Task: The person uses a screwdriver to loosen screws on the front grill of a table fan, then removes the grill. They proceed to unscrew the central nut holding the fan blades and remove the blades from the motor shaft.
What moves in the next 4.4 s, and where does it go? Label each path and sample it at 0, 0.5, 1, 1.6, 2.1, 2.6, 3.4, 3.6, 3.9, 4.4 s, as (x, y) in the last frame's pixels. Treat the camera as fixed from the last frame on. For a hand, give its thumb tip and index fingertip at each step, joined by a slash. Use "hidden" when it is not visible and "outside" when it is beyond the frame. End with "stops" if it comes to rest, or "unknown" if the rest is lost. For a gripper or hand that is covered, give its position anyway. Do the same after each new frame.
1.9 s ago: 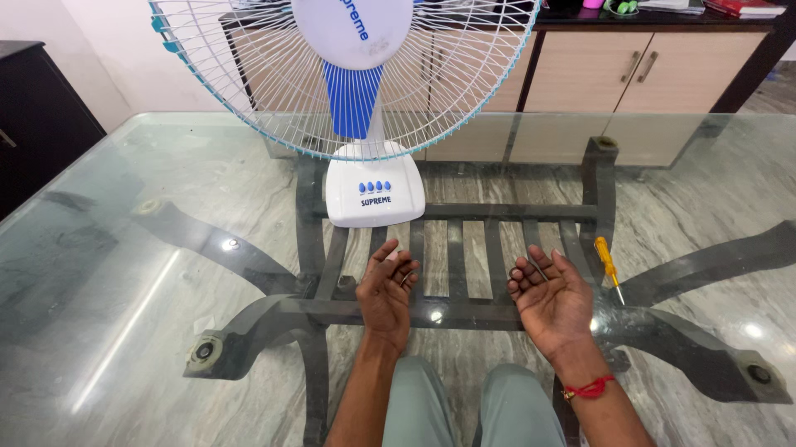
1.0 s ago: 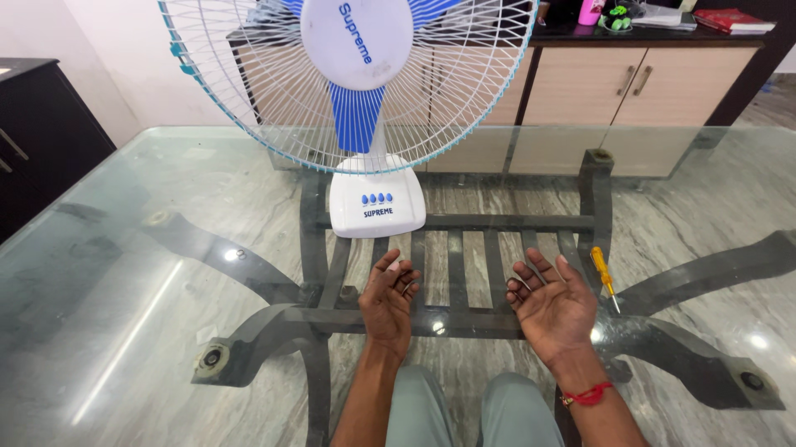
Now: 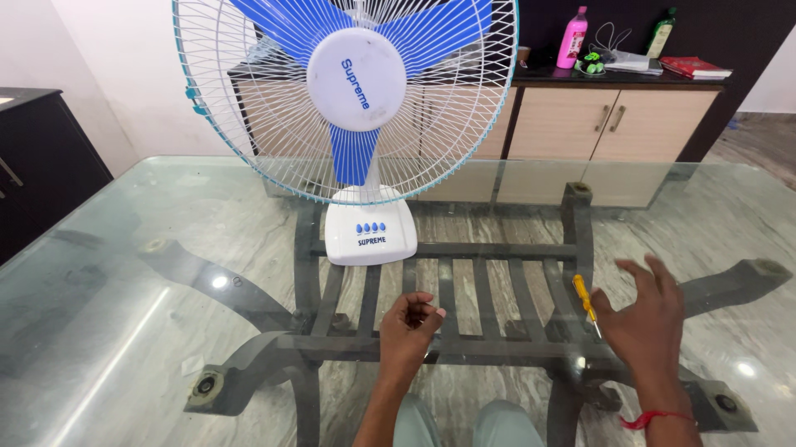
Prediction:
white and blue table fan: (358, 122) (358, 122) (358, 122) (358, 122) (369, 127) (367, 123) (433, 109) (422, 103) stops
yellow-handled screwdriver: (586, 302) (575, 298) (628, 301) (581, 309) stops
left hand: (442, 312)/(433, 300) (442, 313)/(433, 300) (443, 311)/(434, 299) (394, 285)/(382, 278) (342, 264)/(324, 242) (341, 266)/(339, 240) (405, 290)/(402, 261) (355, 225)/(325, 202) (305, 128)/(316, 71) (316, 66)/(374, 77)
right hand: (594, 292)/(620, 260) (581, 313)/(583, 298) (631, 315)/(635, 302) (510, 259)/(522, 243) (409, 258)/(430, 234) (390, 259)/(395, 238) (481, 243)/(495, 224) (482, 233)/(506, 201) (405, 223)/(475, 142) (340, 211)/(430, 108)

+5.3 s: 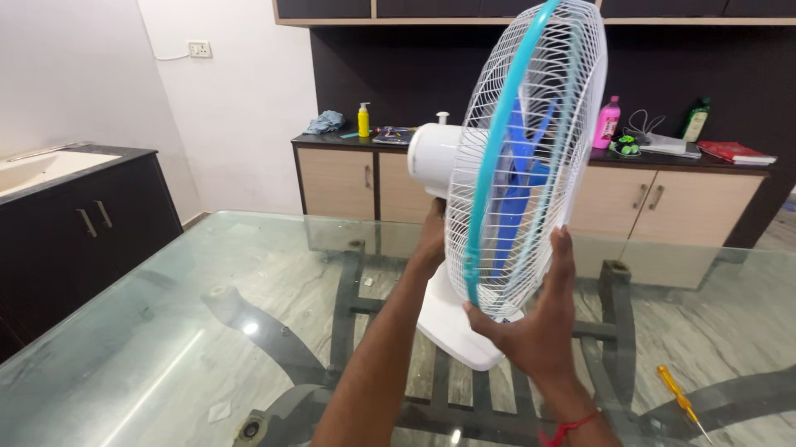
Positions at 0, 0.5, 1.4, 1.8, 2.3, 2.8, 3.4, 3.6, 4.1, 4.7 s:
white and blue table fan: (500, 180) (501, 190) (514, 198) (518, 202) (519, 205) (518, 202) (520, 197) (519, 191) (514, 189) (519, 194)
yellow-handled screwdriver: (680, 397) (680, 397) (680, 397) (680, 397) (676, 392) (629, 346) (659, 336) (622, 321) (569, 325) (575, 316)
left hand: (467, 211)/(451, 191) (488, 216)/(437, 195) (553, 248)/(519, 168) (586, 276)/(583, 186) (588, 272)/(576, 203) (588, 275)/(575, 204) (569, 250)/(572, 188) (562, 243)/(567, 184) (549, 242)/(528, 201) (544, 260)/(517, 203)
right hand: (470, 308)/(564, 231) (537, 320)/(583, 228) (514, 308)/(597, 248) (609, 319)/(662, 286) (649, 393)/(684, 381) (623, 354)/(632, 348) (641, 348)/(646, 346) (605, 335)/(614, 318) (543, 330)/(552, 311) (562, 312)/(560, 295)

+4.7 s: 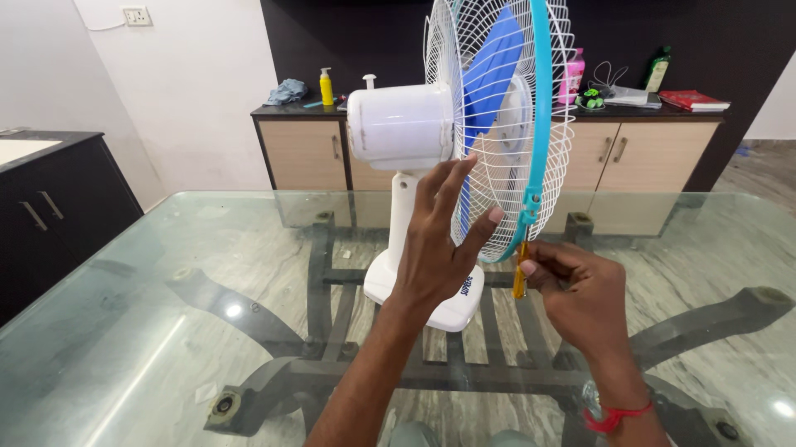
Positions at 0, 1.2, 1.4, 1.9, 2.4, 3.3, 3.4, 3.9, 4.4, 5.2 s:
yellow-handled screwdriver: (521, 266) (509, 277) (508, 266) (510, 266) (517, 267) (512, 275) (511, 276) (508, 280) (505, 281) (502, 276)
left hand: (498, 213)/(470, 157) (507, 274)/(485, 256) (521, 296)/(510, 269) (525, 286)/(509, 266) (531, 289)/(518, 273) (524, 293)/(513, 280) (522, 293)/(510, 280) (517, 295)/(516, 278) (513, 297)/(513, 280) (509, 290)/(505, 273)
right hand: (523, 265)/(521, 249) (513, 269)/(517, 253) (514, 266)/(517, 251) (555, 158)/(585, 134) (526, 143)/(584, 61) (525, 155)/(584, 75) (527, 154)/(584, 76) (519, 157)/(582, 77) (520, 161)/(584, 80) (538, 247)/(538, 253)

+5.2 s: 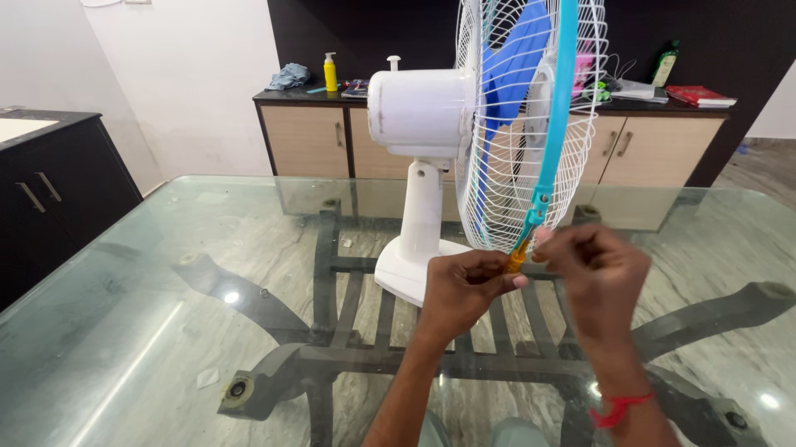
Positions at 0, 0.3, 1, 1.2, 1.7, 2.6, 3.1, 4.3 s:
yellow-handled screwdriver: (519, 257) (512, 261) (500, 274) (499, 277) (511, 247) (506, 254) (520, 246) (509, 252)
left hand: (516, 277)/(512, 259) (521, 280)/(508, 256) (546, 221)/(571, 105) (492, 232)/(571, 110) (492, 221)/(556, 111) (494, 219)/(554, 119) (498, 224)/(556, 116) (505, 220)/(563, 114)
right hand: (549, 234)/(549, 239) (520, 246)/(531, 233) (507, 245)/(509, 235) (508, 246)/(511, 236) (500, 250)/(516, 229) (505, 256)/(512, 237) (512, 254)/(524, 234) (495, 277)/(504, 250)

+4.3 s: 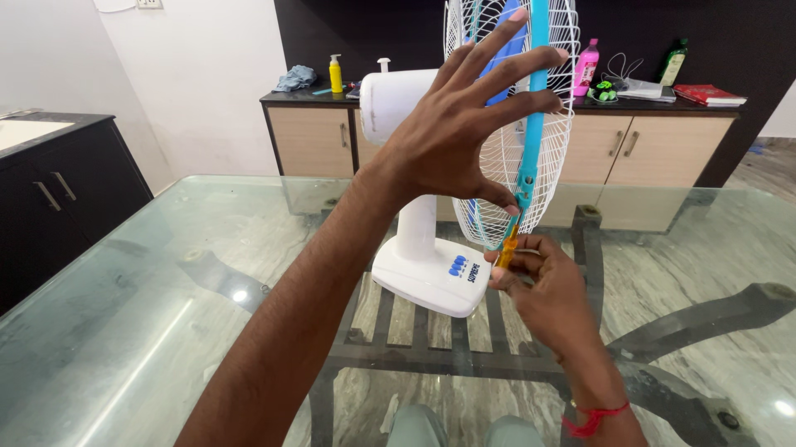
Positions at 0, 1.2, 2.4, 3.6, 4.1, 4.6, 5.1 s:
left hand: (504, 216)/(558, 111) (501, 219)/(554, 113) (499, 211)/(542, 102) (499, 215)/(546, 114) stops

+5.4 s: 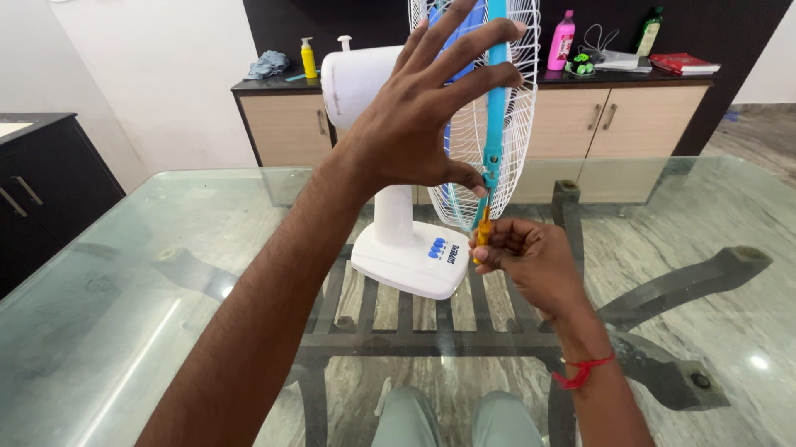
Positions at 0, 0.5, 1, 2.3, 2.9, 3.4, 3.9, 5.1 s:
right hand: (476, 249)/(474, 238) (483, 255)/(471, 233) (473, 248)/(471, 234) (466, 251)/(481, 235) (476, 247)/(468, 223) (463, 248)/(484, 235) (472, 250)/(467, 228) (475, 247)/(479, 228)

